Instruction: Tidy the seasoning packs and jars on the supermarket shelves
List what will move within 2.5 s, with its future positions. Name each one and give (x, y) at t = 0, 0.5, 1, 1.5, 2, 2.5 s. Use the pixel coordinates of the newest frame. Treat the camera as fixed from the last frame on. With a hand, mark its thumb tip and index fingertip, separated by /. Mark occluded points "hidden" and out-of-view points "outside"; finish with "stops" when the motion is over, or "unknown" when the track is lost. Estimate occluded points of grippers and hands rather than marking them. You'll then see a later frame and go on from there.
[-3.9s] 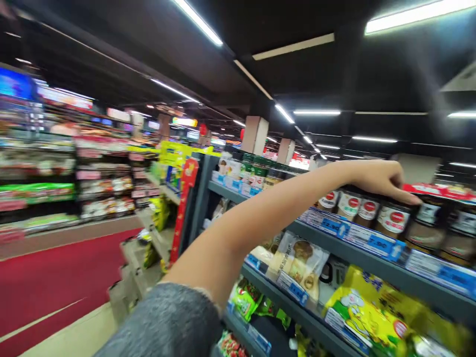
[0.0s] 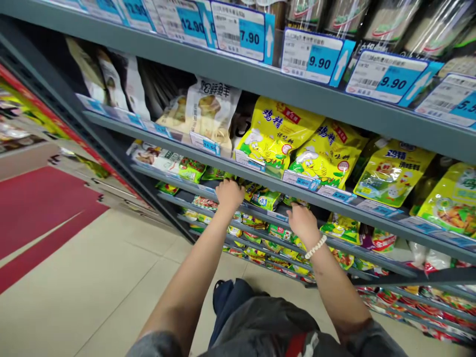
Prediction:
small yellow seasoning packet: (262, 196) (262, 199) (270, 219) (300, 217) (301, 209) (300, 210)
left hand: (243, 186)/(234, 183) (251, 182)/(248, 175) (257, 234)/(258, 235) (277, 212)/(279, 202) (284, 203)/(282, 199) (292, 203)/(286, 196)
right hand: (291, 212)/(290, 208) (301, 207)/(298, 204) (289, 220)/(295, 200) (298, 215)/(300, 211) (309, 211)/(306, 209) (320, 209)/(319, 204)

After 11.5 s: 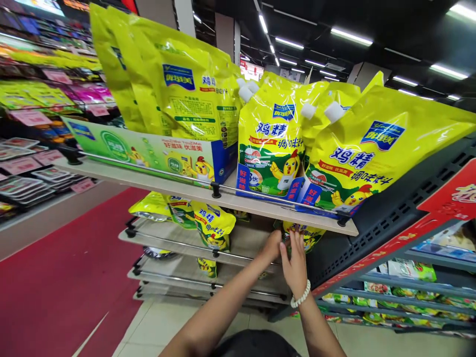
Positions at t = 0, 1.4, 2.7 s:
yellow chicken bouillon pouch: (281, 227) (260, 234) (262, 231)
left hand: (287, 243)/(285, 230) (243, 213)/(241, 207) (232, 202)/(232, 202)
right hand: (282, 247)/(291, 231) (269, 242)/(276, 242) (262, 252)/(278, 242)

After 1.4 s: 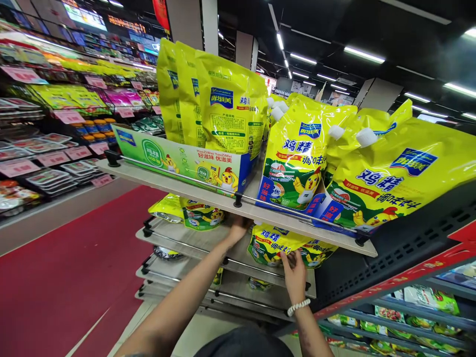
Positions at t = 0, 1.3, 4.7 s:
yellow and green seasoning pouch: (217, 277) (217, 277) (284, 293)
left hand: (255, 221)/(253, 215) (245, 209)/(244, 209) (237, 316)/(244, 306)
right hand: (282, 255)/(287, 254) (274, 265)/(289, 255) (253, 307)/(252, 299)

